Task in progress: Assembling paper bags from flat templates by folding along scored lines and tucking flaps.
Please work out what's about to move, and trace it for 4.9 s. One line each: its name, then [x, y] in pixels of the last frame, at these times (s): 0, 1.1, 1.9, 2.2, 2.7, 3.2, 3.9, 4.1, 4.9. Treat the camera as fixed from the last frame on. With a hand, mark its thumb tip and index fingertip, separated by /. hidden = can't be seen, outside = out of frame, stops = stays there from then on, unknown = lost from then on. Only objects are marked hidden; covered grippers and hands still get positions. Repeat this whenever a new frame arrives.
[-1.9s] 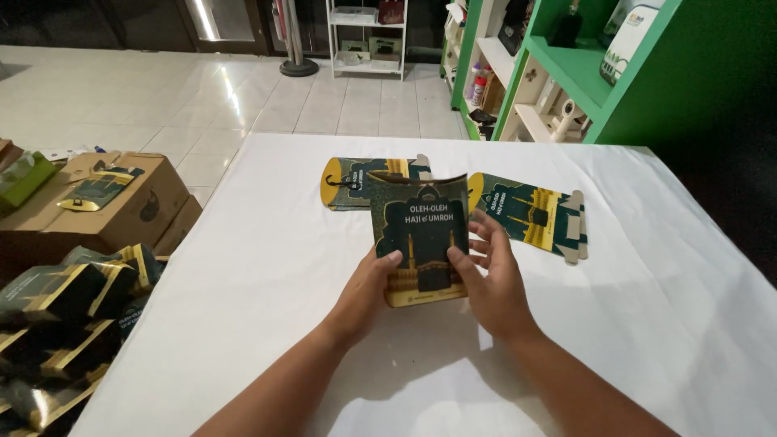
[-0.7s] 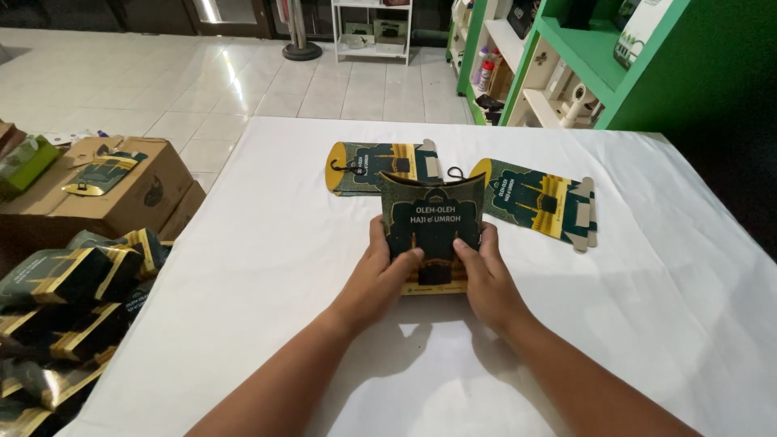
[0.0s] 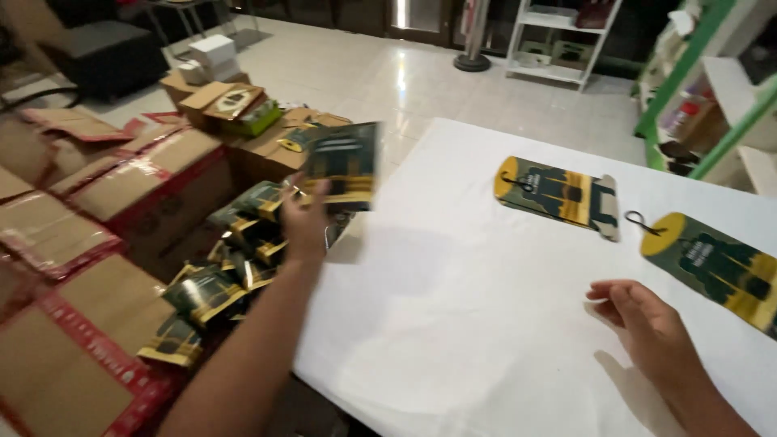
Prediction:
green and gold paper gift bag with black cord: [716, 269] [716, 269] [740, 273] [745, 273] [653, 278] [582, 268] [604, 242] [610, 242] [615, 262]
left hand: [322, 182]/[302, 173] [554, 279]/[551, 261] [551, 274]/[549, 260] [550, 276]/[547, 260] [533, 218]/[542, 229] [548, 239]/[550, 247] [553, 246]/[563, 236] [559, 249]/[571, 234] [620, 303]/[593, 212]
right hand: [617, 287]/[593, 292] [591, 297]/[579, 297] [635, 252]/[690, 231] [678, 281]/[683, 256] outside/[771, 259] [647, 291]/[648, 225] [615, 262]/[615, 248] [608, 257]/[612, 247] [575, 299]/[613, 233]

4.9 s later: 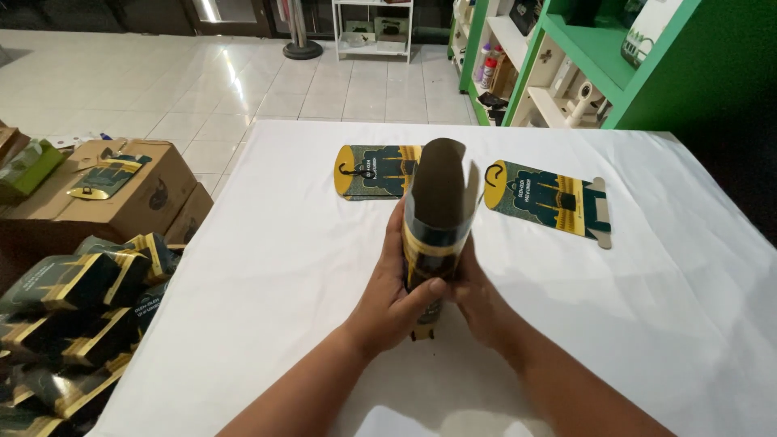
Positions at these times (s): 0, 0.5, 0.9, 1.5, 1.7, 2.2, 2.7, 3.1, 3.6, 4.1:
green and gold paper gift bag with black cord: [437, 240] [426, 235] [431, 235] [441, 236] [435, 243] [439, 250] [438, 250] [445, 254] [453, 254] [452, 239]
left hand: [453, 280]/[410, 192] [446, 274]/[402, 210] [450, 273]/[402, 203] [435, 267]/[353, 190] [403, 243]/[404, 220] [414, 250]/[417, 245] [398, 242]/[405, 241] [412, 240]/[405, 230] [394, 230]/[402, 229] [472, 288]/[458, 236]
right hand: [421, 284]/[438, 204] [458, 263]/[473, 192] [456, 261]/[513, 186] [466, 247]/[476, 217] [455, 256]/[474, 223] [447, 260]/[432, 248] [475, 245]/[473, 244] [466, 256]/[478, 239] [510, 251]/[541, 209] [486, 276]/[496, 238]

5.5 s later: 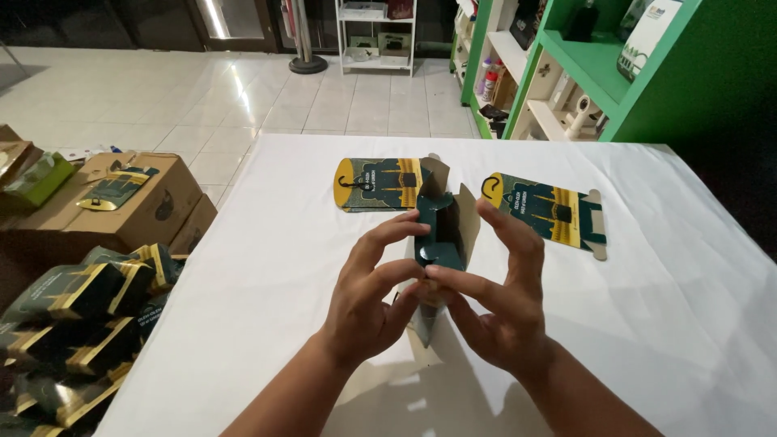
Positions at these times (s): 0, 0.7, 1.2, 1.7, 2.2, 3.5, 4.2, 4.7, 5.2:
green and gold paper gift bag with black cord: [439, 249] [439, 249] [428, 251] [447, 235] [435, 236] [431, 236] [430, 235] [442, 242] [444, 246]
left hand: [424, 282]/[423, 275] [423, 281]/[423, 273] [397, 247]/[354, 183] [436, 277]/[424, 244] [431, 278]/[442, 261] [430, 285]/[422, 272] [433, 281]/[403, 249] [413, 263]/[416, 240] [441, 291]/[419, 261]
right hand: [434, 288]/[433, 272] [457, 284]/[461, 265] [469, 276]/[479, 250] [453, 257]/[459, 237] [444, 284]/[440, 263] [439, 282]/[427, 267] [446, 288]/[426, 274] [467, 255]/[467, 238] [448, 254]/[455, 255]

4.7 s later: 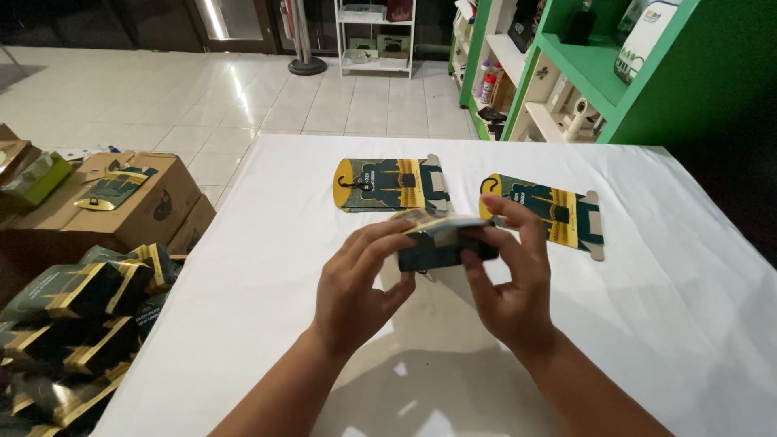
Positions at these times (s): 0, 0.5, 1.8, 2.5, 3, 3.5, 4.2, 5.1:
green and gold paper gift bag with black cord: [442, 243] [444, 247] [443, 249] [427, 244] [429, 249] [419, 242] [433, 237] [421, 243]
left hand: [412, 264]/[417, 240] [440, 292]/[419, 262] [431, 282]/[418, 272] [426, 267]/[433, 229] [433, 274]/[443, 245] [425, 267]/[421, 258] [410, 259]/[405, 227] [390, 245]/[362, 213]
right hand: [466, 256]/[467, 238] [447, 255]/[454, 256] [445, 268]/[455, 268] [448, 267]/[438, 237] [450, 262]/[452, 254] [436, 283]/[440, 253] [464, 258]/[467, 230] [434, 279]/[466, 227]

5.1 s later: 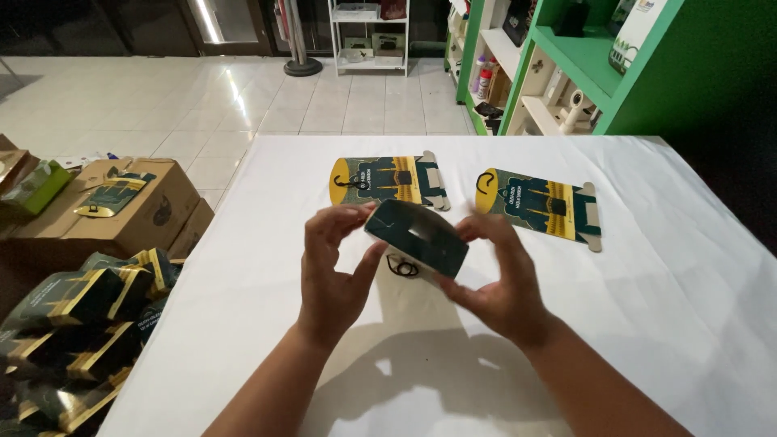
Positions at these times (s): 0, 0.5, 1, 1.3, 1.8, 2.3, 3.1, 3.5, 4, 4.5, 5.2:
green and gold paper gift bag with black cord: [416, 239] [417, 244] [440, 267] [438, 265] [405, 243] [429, 254] [428, 254] [429, 254] [423, 247] [437, 253] [434, 252]
left hand: [385, 242]/[356, 211] [437, 293]/[410, 238] [439, 327]/[441, 286] [440, 333]/[441, 280] [423, 286]/[390, 246] [431, 304]/[424, 273] [433, 307]/[424, 267] [432, 304]/[421, 270] [432, 283]/[366, 197] [431, 277]/[411, 237] [424, 278]/[408, 240]
right hand: [431, 275]/[460, 222] [431, 290]/[436, 249] [480, 254]/[477, 240] [472, 248]/[471, 232] [434, 273]/[436, 231] [432, 273]/[442, 244] [442, 266]/[441, 247] [441, 266]/[438, 244] [451, 273]/[451, 224] [454, 278]/[461, 236] [452, 281]/[461, 238]

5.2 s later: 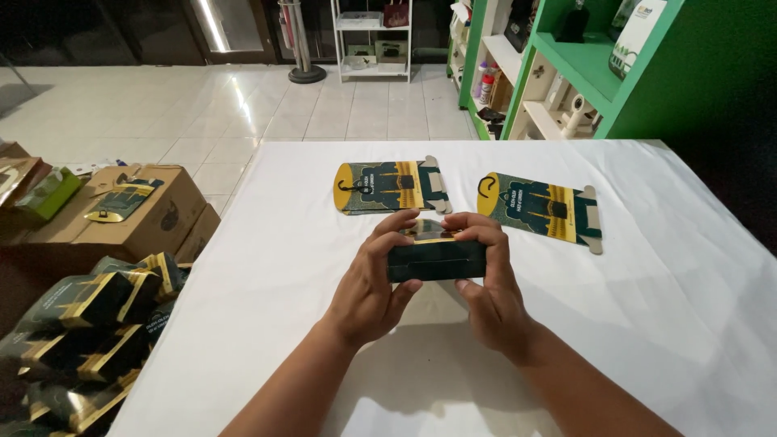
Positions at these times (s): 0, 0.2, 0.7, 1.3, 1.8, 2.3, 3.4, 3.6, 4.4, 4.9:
green and gold paper gift bag with black cord: [435, 254] [437, 255] [412, 198] [425, 244] [422, 246] [428, 252] [431, 253] [419, 248] [427, 266] [426, 268]
left hand: [424, 279]/[409, 243] [439, 279]/[410, 237] [395, 246]/[356, 225] [419, 266]/[376, 202] [432, 290]/[391, 211] [429, 297]/[408, 224] [437, 294]/[406, 217] [432, 284]/[388, 204] [416, 264]/[422, 241] [419, 276]/[423, 254]
right hand: [452, 282]/[461, 240] [459, 278]/[460, 238] [483, 232]/[536, 187] [442, 266]/[448, 225] [444, 293]/[445, 222] [468, 270]/[447, 283] [469, 262]/[464, 226] [447, 257]/[445, 242] [456, 256]/[445, 228] [445, 274]/[437, 248]

